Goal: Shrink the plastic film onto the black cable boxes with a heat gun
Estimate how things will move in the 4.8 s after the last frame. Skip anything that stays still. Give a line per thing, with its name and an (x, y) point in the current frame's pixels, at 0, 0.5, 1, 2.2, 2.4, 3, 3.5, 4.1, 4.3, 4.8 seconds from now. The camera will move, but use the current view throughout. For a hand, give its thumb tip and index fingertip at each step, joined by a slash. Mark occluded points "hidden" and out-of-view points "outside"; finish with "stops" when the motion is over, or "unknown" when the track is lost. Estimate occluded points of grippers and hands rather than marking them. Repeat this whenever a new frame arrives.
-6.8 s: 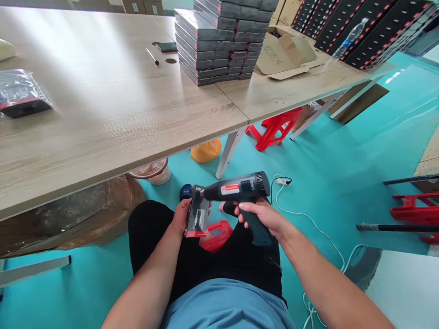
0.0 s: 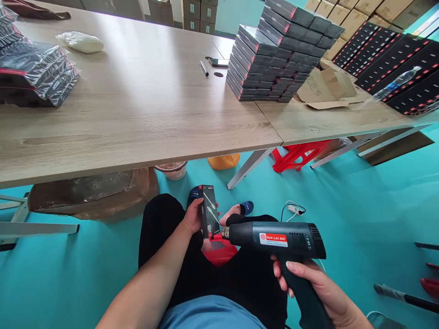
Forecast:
dark heat gun with red label: (281, 240) (261, 242) (246, 208) (265, 229) (273, 230) (267, 217) (278, 216) (270, 210) (256, 229) (278, 219)
left hand: (204, 197)/(214, 200) (213, 200)/(209, 204) (206, 196)/(217, 207) (207, 198)/(209, 200) (203, 196)/(214, 198) (203, 196)/(215, 199) (210, 199)/(223, 203) (206, 196)/(218, 202) (201, 193)/(214, 195) (204, 196)/(218, 198)
right hand: (284, 260)/(273, 258) (260, 264)/(257, 270) (244, 229)/(243, 234) (261, 249)/(256, 250) (273, 243)/(264, 242) (256, 235)/(251, 240) (276, 226)/(268, 226) (259, 227)/(253, 231) (256, 244)/(250, 251) (274, 230)/(263, 228)

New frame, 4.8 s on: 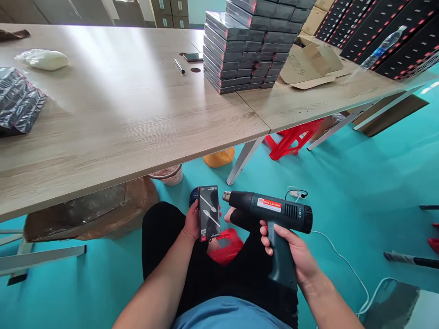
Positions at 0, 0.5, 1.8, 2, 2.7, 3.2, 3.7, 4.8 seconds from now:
dark heat gun with red label: (273, 211) (263, 200) (258, 205) (252, 226) (264, 227) (244, 235) (264, 224) (244, 220)
film-wrapped black cable box: (209, 213) (209, 216) (207, 214) (206, 214) (206, 210) (198, 203) (200, 207) hidden
left hand: (198, 199)/(213, 199) (204, 201)/(215, 206) (200, 199)/(214, 204) (200, 199)/(214, 202) (196, 198)/(211, 198) (190, 197)/(206, 195) (188, 198)/(200, 197) unknown
right hand: (270, 223)/(260, 222) (254, 216)/(247, 217) (259, 229)/(256, 231) (257, 247)/(258, 251) (255, 254)/(255, 264) (247, 260)/(246, 267) (255, 243)/(252, 251) (240, 243)/(240, 250)

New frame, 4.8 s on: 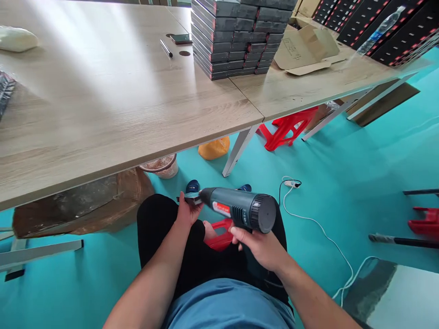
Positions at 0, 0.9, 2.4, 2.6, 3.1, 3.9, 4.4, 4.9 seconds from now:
dark heat gun with red label: (240, 208) (271, 215) (253, 171) (249, 197) (247, 224) (272, 205) (271, 197) (246, 203)
film-wrapped black cable box: hidden (198, 198) (211, 211) (209, 209) (205, 205) (197, 204) (205, 210) (205, 215)
right hand: (236, 230)/(236, 236) (272, 231)/(263, 230) (250, 188)/(248, 193) (252, 219)/(255, 223) (251, 246)/(258, 247) (274, 219)/(265, 219) (272, 208)/(264, 207) (248, 221)/(244, 222)

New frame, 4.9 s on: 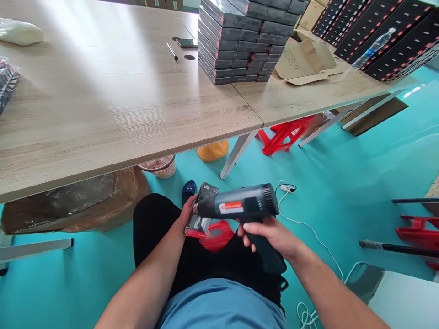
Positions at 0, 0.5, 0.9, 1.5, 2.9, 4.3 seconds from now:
dark heat gun with red label: (241, 205) (259, 195) (244, 193) (243, 199) (252, 213) (262, 205)
film-wrapped black cable box: (200, 216) (203, 206) (203, 208) (201, 204) (199, 202) (192, 197)
left hand: (199, 195)/(210, 201) (194, 193)/(207, 194) (196, 195)/(208, 196) (194, 194)/(205, 194) (190, 190)/(204, 189) (185, 195)/(188, 189)
right hand: (243, 222)/(240, 223) (246, 215)/(242, 218) (238, 220)/(239, 225) (234, 228)/(235, 232) (251, 238)/(251, 241) (254, 218)/(248, 217)

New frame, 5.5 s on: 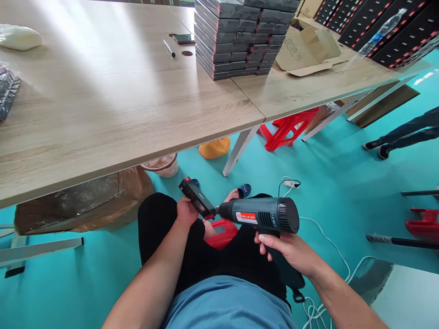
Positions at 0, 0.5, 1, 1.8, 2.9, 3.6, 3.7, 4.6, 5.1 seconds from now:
dark heat gun with red label: (262, 215) (266, 212) (264, 195) (261, 194) (265, 200) (247, 198) (260, 193) (260, 214) (260, 189)
film-wrapped black cable box: (198, 198) (199, 198) (209, 209) (214, 200) (211, 197) (201, 196) (210, 198) (198, 204) (205, 207)
left hand: (193, 198)/(194, 192) (193, 198)/(195, 192) (204, 203)/(208, 198) (206, 204)/(211, 196) (203, 203)/(207, 193) (205, 202)/(207, 193) (204, 202)/(206, 194) (188, 186)/(204, 188) (201, 190)/(215, 193)
right hand: (261, 234)/(258, 240) (260, 231)/(260, 238) (262, 208)/(255, 209) (253, 217)/(249, 218) (259, 215)/(255, 216) (246, 216)/(243, 220) (250, 212)/(248, 215) (259, 235)/(258, 237) (253, 209)/(252, 212)

